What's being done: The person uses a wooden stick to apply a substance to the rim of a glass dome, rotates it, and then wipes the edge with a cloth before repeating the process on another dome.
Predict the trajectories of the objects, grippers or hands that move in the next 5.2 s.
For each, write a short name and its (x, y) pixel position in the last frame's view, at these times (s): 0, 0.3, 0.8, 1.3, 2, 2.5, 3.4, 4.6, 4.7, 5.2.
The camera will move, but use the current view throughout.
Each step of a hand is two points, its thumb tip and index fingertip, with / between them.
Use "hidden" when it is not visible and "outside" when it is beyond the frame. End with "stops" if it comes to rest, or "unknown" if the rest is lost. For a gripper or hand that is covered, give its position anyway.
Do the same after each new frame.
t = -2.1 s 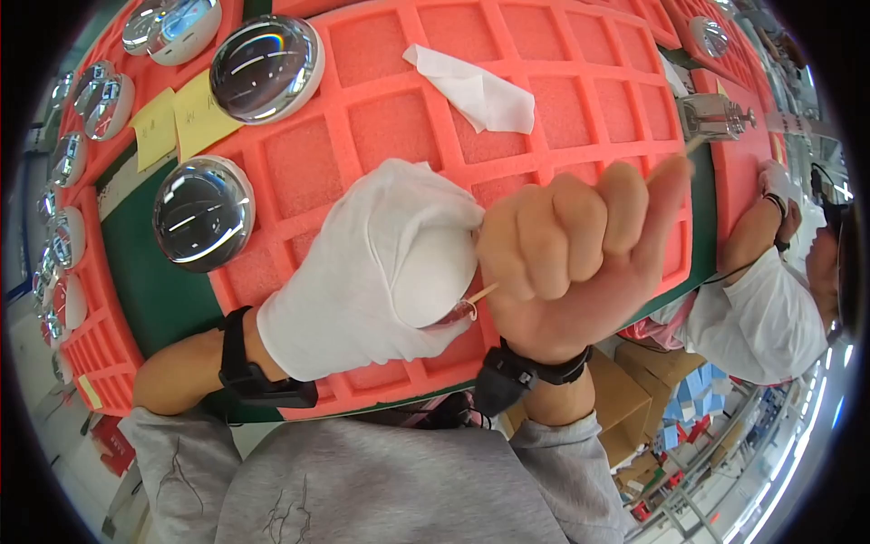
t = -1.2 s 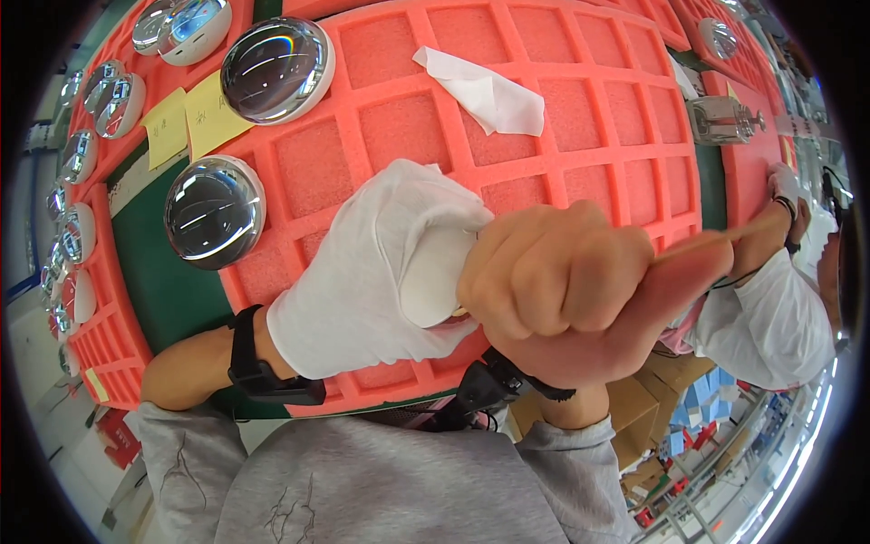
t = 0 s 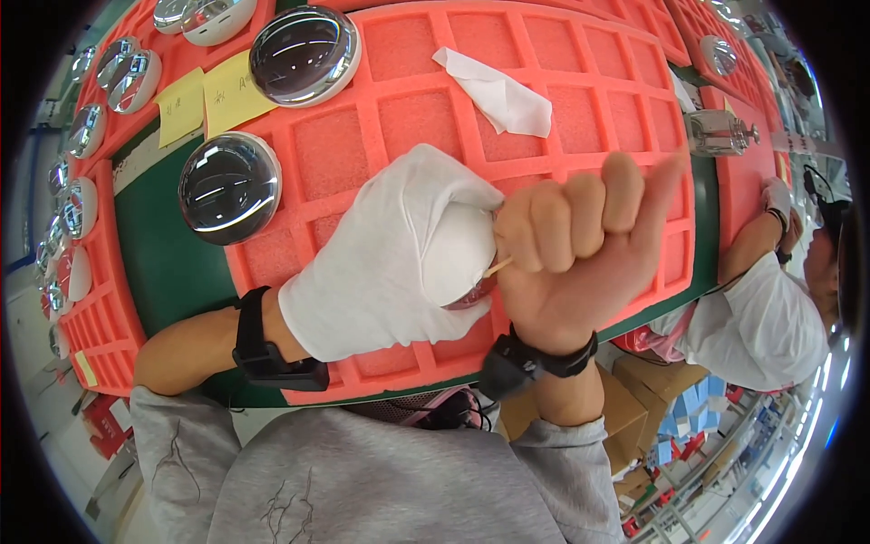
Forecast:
white-backed glass dome: (459, 256) (453, 256) (478, 252) (478, 251) (475, 251) (478, 250) (489, 250) (490, 251) (487, 264) (473, 268)
thin wooden stick: (499, 267) (467, 287) (521, 265) (519, 262) (485, 290) (519, 270) hidden (538, 272) (549, 266) (529, 263)
left hand: (473, 284)/(492, 217) (468, 286)/(483, 215) (485, 287)/(508, 202) (490, 289)/(515, 202) (490, 291)/(513, 204) (488, 286)/(511, 201) (484, 279)/(508, 221) (485, 273)/(510, 212) (475, 277)/(510, 220) (472, 316)/(511, 217)
right hand: (675, 160)/(615, 235) (711, 238)/(590, 299) (687, 167)/(634, 239) (696, 185)/(624, 256) (723, 234)/(617, 296) (696, 186)/(628, 255) unknown

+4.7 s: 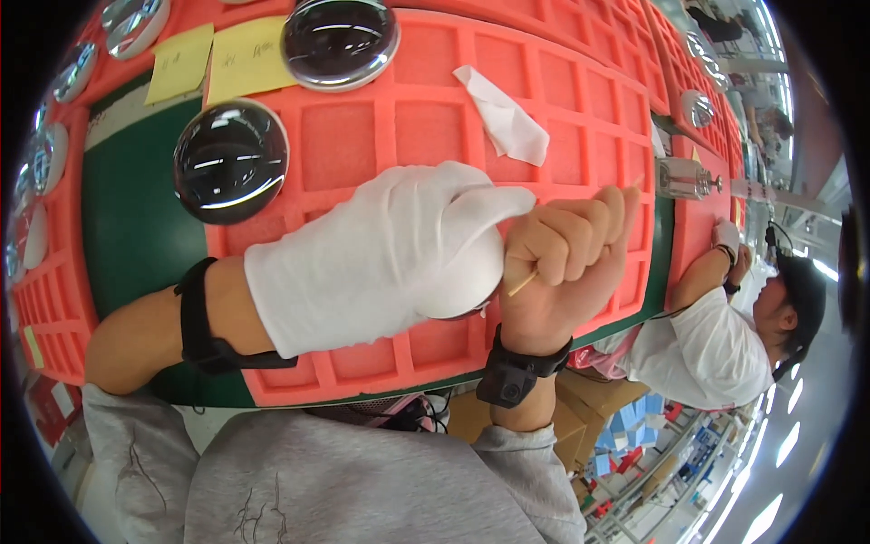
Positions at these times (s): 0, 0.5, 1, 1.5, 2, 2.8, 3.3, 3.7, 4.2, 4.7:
white-backed glass dome: (468, 275) (455, 278) (441, 282) (443, 277) (449, 279) (450, 273) (458, 273) (454, 275) (448, 272) (438, 273)
thin wooden stick: (523, 283) (508, 279) (497, 297) (496, 286) (505, 290) (499, 292) (494, 292) stops
left hand: (452, 286)/(497, 237) (448, 324)/(499, 234) (455, 311)/(488, 239) (444, 322)/(491, 221) (456, 320)/(493, 224) (464, 308)/(495, 231) (467, 307)/(504, 233) (462, 306)/(498, 234) (459, 310)/(487, 229) unknown
right hand: (640, 192)/(608, 250) (645, 197)/(600, 248) (676, 221)/(597, 280) (653, 200)/(596, 260) (659, 203)/(596, 267) (660, 214)/(596, 273) (654, 214)/(597, 268) (640, 204)/(594, 261) (629, 189)/(590, 250) (654, 209)/(593, 270)

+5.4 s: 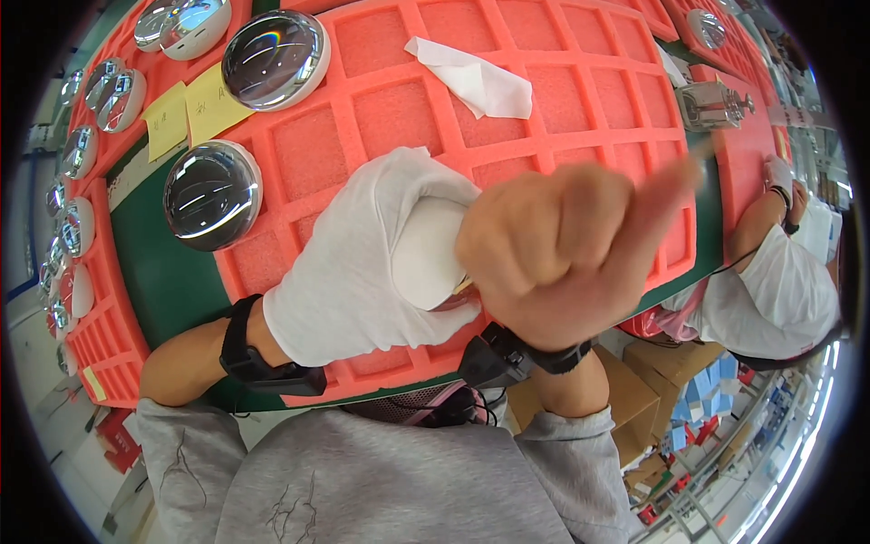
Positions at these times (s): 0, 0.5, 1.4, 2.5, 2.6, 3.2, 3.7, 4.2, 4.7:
white-backed glass dome: (428, 256) (439, 244) (445, 245) (472, 246) (474, 242) (472, 258) (490, 246) (468, 265) (471, 255)
thin wooden stick: (464, 286) (485, 267) (492, 276) (505, 275) (490, 277) (724, 305) (580, 289) (540, 367) (535, 335)
left hand: (463, 297)/(475, 206) (479, 292)/(479, 195) (474, 290)/(472, 192) (484, 283)/(482, 198) (485, 277)/(483, 196) (480, 312)/(492, 201) (484, 300)/(481, 194) (482, 323)/(506, 238) (486, 310)/(506, 216)
right hand: (686, 153)/(595, 249) (688, 135)/(613, 226) (692, 141)/(611, 242) (686, 133)/(627, 226) (709, 159)/(621, 251) (661, 303)/(625, 297) (553, 277)/(550, 276) (499, 336)/(508, 335) (765, 268)/(673, 278)

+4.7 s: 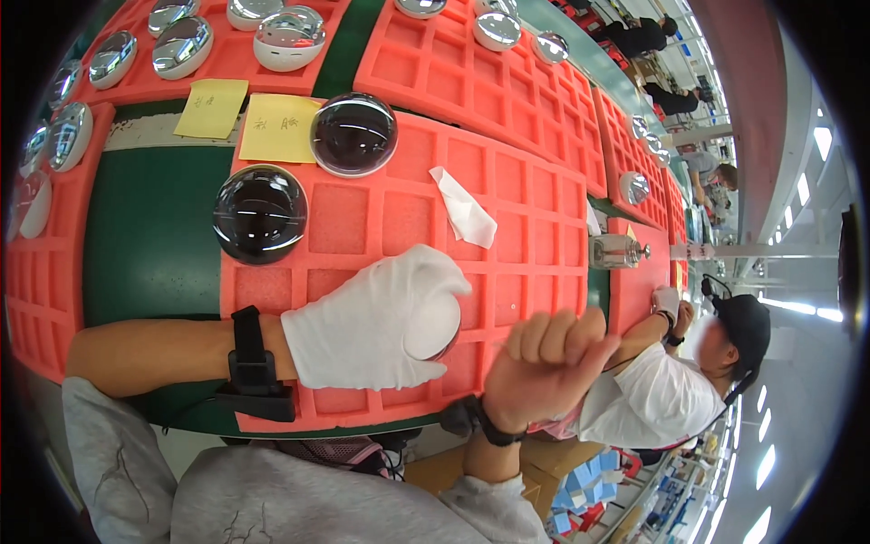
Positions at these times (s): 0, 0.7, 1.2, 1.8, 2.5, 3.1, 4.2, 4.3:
thin wooden stick: (466, 389) (468, 347) (490, 344) (489, 351) (477, 355) (463, 362) (470, 355) (469, 355)
left hand: (434, 368)/(465, 305) (433, 368)/(465, 295) (431, 364)/(466, 296) (428, 355)/(464, 291) (428, 354)/(467, 302) (427, 354)/(469, 306) (426, 346)/(466, 308) (426, 345)/(466, 309)
right hand: (626, 344)/(568, 352) (601, 298)/(546, 335) (592, 283)/(570, 310) (605, 288)/(566, 320) (606, 293)/(560, 332) (628, 350)/(552, 366) (604, 298)/(552, 336) (605, 303)/(551, 339)

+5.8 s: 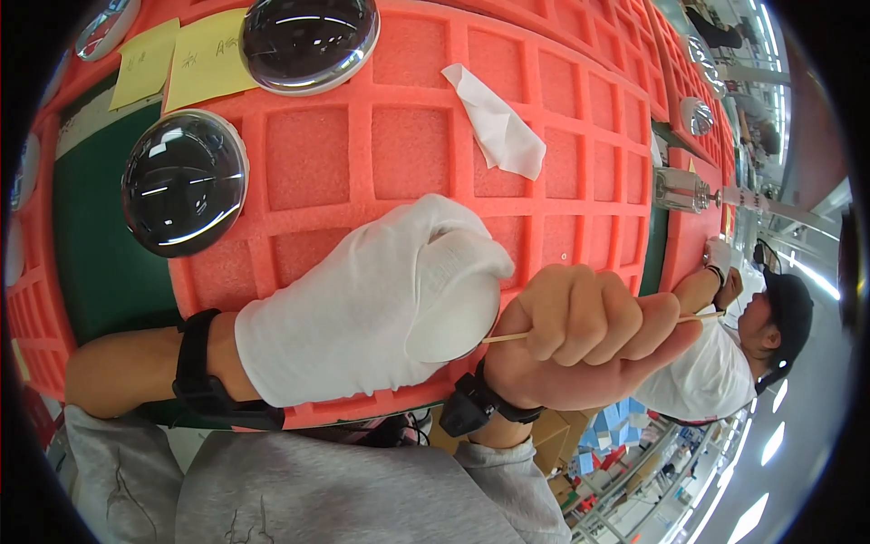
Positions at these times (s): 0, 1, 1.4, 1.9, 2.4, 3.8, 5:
thin wooden stick: (507, 337) (494, 340) (469, 358) (466, 361) (469, 363) (491, 340) (491, 344)
left hand: (443, 322)/(505, 279) (441, 331)/(487, 297) (433, 321)/(483, 297) (440, 321)/(491, 301) (445, 323)/(499, 290) (425, 313)/(466, 285) (424, 307)/(458, 272)
right hand: (700, 340)/(619, 358) (685, 312)/(603, 352) (690, 403)/(586, 397) (694, 389)/(592, 393) (688, 413)/(582, 403) (696, 318)/(594, 353) (701, 310)/(612, 342)

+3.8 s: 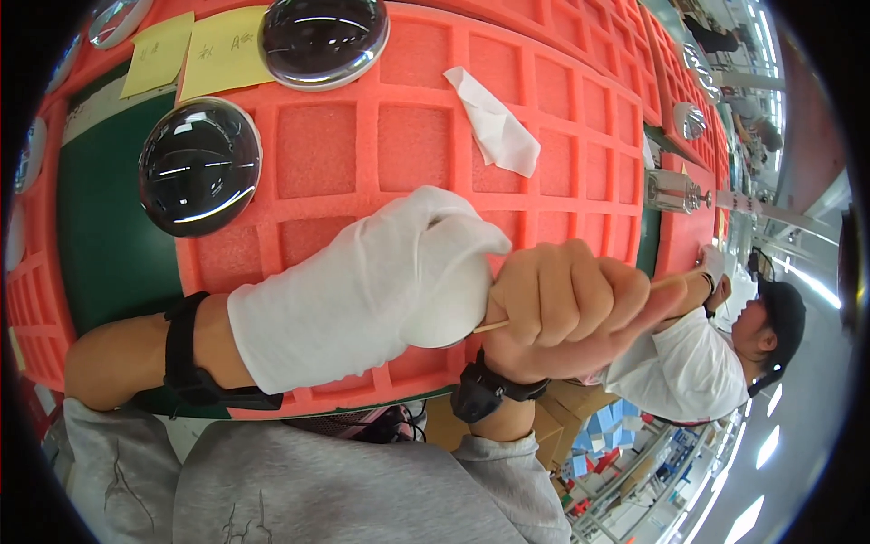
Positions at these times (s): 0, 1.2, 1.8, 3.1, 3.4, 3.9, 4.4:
thin wooden stick: (491, 326) (491, 330) (486, 337) (483, 327) (498, 307) (499, 308) (490, 320)
left hand: (425, 303)/(466, 275) (425, 296)/(459, 262) (418, 309)/(465, 265) (418, 311)/(471, 262) (424, 312)/(485, 249) (426, 312)/(492, 241) (423, 309)/(484, 243)
right hand: (687, 305)/(590, 339) (692, 296)/(607, 328) (695, 319)/(605, 340) (678, 311)/(592, 338) (659, 251)/(600, 295) (657, 244)/(599, 294) (667, 263)/(599, 308)

